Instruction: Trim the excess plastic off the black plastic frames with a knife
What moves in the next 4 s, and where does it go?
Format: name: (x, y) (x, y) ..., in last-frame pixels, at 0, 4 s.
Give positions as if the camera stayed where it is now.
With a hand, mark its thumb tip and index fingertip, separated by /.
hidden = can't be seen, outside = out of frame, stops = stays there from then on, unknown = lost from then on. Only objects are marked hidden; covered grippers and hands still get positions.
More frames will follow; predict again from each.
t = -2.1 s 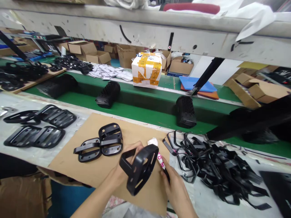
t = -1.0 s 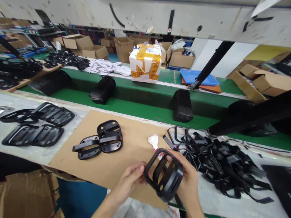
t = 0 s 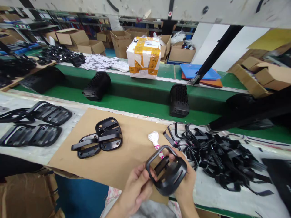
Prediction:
black plastic frame with handle: (167, 170) (164, 193)
left hand: (147, 171)/(154, 179) (146, 168)/(153, 161)

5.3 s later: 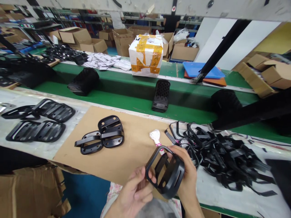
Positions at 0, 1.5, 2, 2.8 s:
black plastic frame with handle: (165, 172) (142, 178) (147, 194) (147, 195)
left hand: (145, 168)/(149, 178) (125, 167)/(132, 172) (130, 174)/(136, 184) (132, 177)/(137, 188)
right hand: (171, 156)/(168, 151) (164, 162)/(157, 155) (148, 171)/(140, 162) (147, 171)/(139, 169)

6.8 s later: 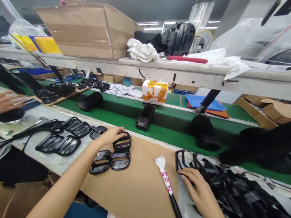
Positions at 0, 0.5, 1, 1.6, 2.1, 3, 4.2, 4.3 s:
black plastic frame with handle: (122, 141) (151, 163) (157, 175) (156, 187) (163, 197) (160, 202) (165, 187) (164, 188)
left hand: (127, 135)/(125, 136) (143, 146)/(147, 148) (150, 164)/(150, 161) (152, 174)/(151, 168) (155, 183)/(156, 182) (148, 179)/(149, 193) (149, 185)/(151, 197) (150, 185)/(151, 198)
right hand: (183, 176)/(178, 174) (161, 185)/(153, 177) (163, 197)/(154, 188) (160, 208)/(153, 203) (160, 200)/(167, 174) (156, 209)/(161, 178) (166, 184)/(169, 166) (165, 184)/(168, 166)

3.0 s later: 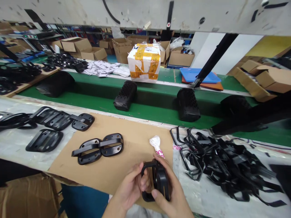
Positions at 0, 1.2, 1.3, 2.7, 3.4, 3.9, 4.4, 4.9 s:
black plastic frame with handle: (156, 181) (161, 168) (160, 168) (159, 174) (156, 170) (143, 151) (157, 142) (157, 143)
hand tool with white-wrapped head and black handle: (161, 155) (161, 155) (161, 155) (161, 155) (161, 155) (167, 168) (173, 174) (169, 173)
left hand: (143, 163)/(146, 173) (144, 168)/(148, 177) (145, 168)/(148, 178) (147, 159)/(148, 168) (150, 170)/(149, 171) (144, 144)/(144, 150) (146, 139)/(149, 129) (145, 142)/(149, 130)
right hand: (153, 187)/(157, 158) (162, 166)/(164, 146) (161, 166)/(163, 146) (157, 179)/(158, 149) (155, 176)/(156, 150) (165, 170)/(164, 158) (172, 175)/(169, 171) (168, 173)/(164, 168)

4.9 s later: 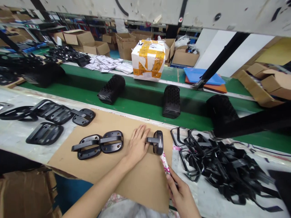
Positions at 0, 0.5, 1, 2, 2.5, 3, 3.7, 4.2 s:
black plastic frame with handle: (157, 142) (158, 142) (158, 142) (158, 142) (148, 138) (152, 154) (158, 149) (158, 145)
hand tool with white-wrapped head and black handle: (168, 173) (168, 171) (173, 169) (168, 174) (180, 169) (171, 174) (169, 150) (170, 180)
left hand: (145, 141)/(149, 129) (145, 141)/(149, 130) (146, 141)/(149, 130) (147, 141)/(149, 130) (147, 136)/(151, 134) (149, 149)/(151, 140) (147, 144)/(153, 135) (145, 145)/(151, 133)
right hand: (167, 173)/(163, 168) (167, 173)/(163, 168) (172, 177)/(170, 169) (169, 177)/(167, 173) (166, 169)/(171, 161) (156, 171)/(156, 165) (161, 147)/(160, 149) (169, 181)/(163, 176)

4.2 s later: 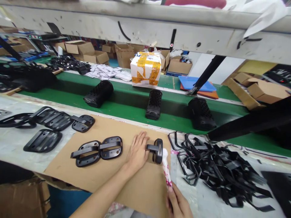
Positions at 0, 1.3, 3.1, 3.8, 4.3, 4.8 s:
black plastic frame with handle: (156, 150) (157, 151) (144, 193) (157, 201) (165, 205) (165, 191)
hand tool with white-wrapped head and black handle: (169, 185) hidden (163, 163) stops
left hand: (144, 150)/(149, 138) (146, 148)/(150, 139) (152, 166)/(148, 176) (146, 173)/(148, 194) (146, 182)/(149, 185) (147, 174)/(152, 192)

